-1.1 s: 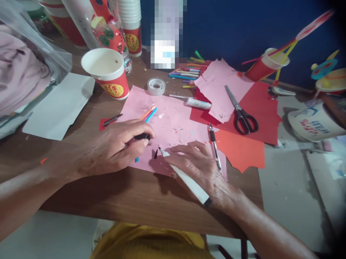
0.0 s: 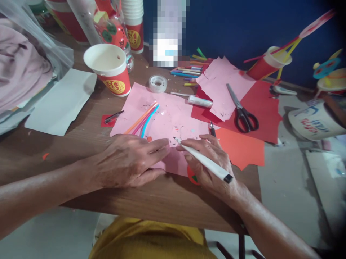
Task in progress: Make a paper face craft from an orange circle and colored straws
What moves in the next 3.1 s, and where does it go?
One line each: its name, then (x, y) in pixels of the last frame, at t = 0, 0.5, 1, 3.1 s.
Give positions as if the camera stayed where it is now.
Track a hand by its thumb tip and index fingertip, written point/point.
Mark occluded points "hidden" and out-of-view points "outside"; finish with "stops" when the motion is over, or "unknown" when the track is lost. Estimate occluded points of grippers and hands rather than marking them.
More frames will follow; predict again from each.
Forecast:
left hand: (162, 167)/(168, 153) (164, 175)/(166, 157) (164, 177)/(165, 160) (166, 178)/(164, 161)
right hand: (187, 155)/(181, 147) (190, 154)/(184, 147) (187, 155)/(181, 149) (183, 158)/(177, 156)

